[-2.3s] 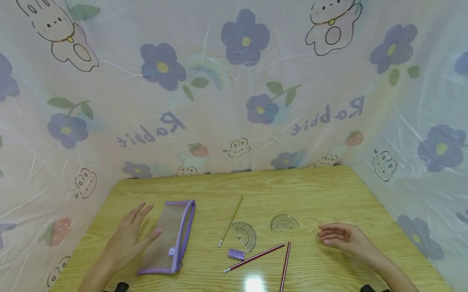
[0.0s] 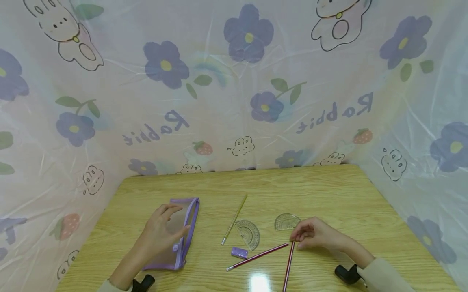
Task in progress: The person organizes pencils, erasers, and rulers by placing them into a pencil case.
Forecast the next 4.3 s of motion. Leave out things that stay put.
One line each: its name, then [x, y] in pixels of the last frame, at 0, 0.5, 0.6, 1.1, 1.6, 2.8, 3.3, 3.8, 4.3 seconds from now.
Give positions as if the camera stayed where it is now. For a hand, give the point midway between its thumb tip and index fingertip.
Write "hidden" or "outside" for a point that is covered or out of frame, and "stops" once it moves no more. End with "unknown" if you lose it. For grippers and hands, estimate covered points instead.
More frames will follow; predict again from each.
red striped pencil: [289, 267] [290, 267] [290, 267] [291, 269] [291, 271] [294, 269] [295, 267] [288, 262] [287, 245]
right hand: [299, 244] [298, 247] [298, 247] [298, 251] [298, 253] [304, 250] [310, 246] [316, 241] [322, 239]

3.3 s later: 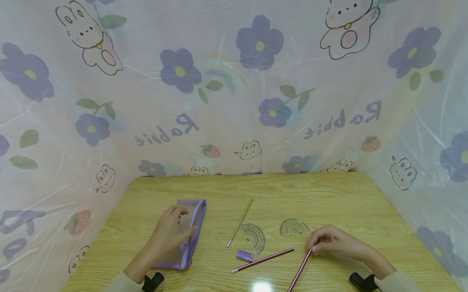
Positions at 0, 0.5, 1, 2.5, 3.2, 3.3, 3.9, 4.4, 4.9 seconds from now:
red striped pencil: [300, 272] [293, 267] [292, 250] [279, 228] [273, 221] [271, 221] [260, 221] [255, 219] [246, 220]
right hand: [315, 251] [322, 247] [328, 245] [315, 237] [307, 237] [305, 238] [294, 239] [286, 238] [274, 238]

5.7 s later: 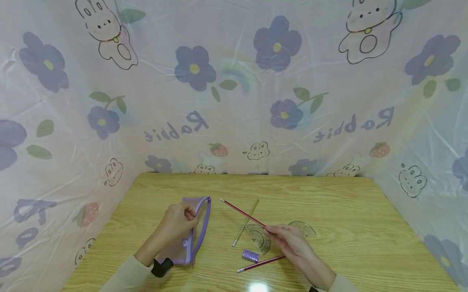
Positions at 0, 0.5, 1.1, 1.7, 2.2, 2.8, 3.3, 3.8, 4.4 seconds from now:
red striped pencil: [244, 213] [236, 214] [231, 212] [224, 212] [217, 214] [210, 217] [205, 219] [203, 222] [201, 224]
right hand: [271, 231] [261, 228] [252, 226] [244, 226] [237, 228] [229, 232] [222, 234] [217, 237] [214, 240]

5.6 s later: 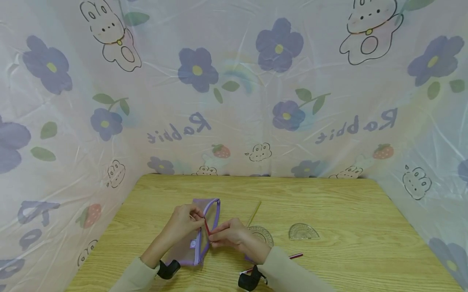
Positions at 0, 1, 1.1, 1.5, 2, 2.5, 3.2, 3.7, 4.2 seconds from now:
right hand: [211, 238] [205, 239] [206, 238] [210, 237] [216, 234] [225, 230] [236, 229] [246, 229] [261, 228]

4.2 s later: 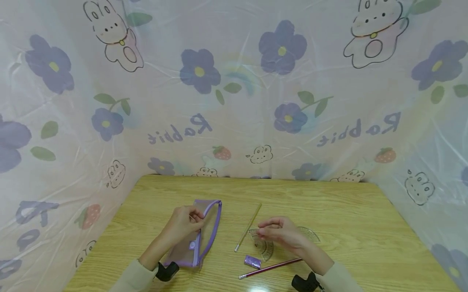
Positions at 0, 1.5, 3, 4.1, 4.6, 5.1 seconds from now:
right hand: [262, 231] [289, 236] [304, 255] [304, 254] [304, 258] [303, 260]

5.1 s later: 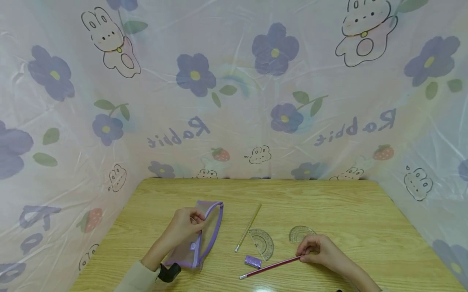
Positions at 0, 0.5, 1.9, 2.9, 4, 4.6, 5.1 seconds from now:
red striped pencil: [272, 267] [271, 267] [272, 266] [273, 268] [274, 267] [272, 256] [268, 248]

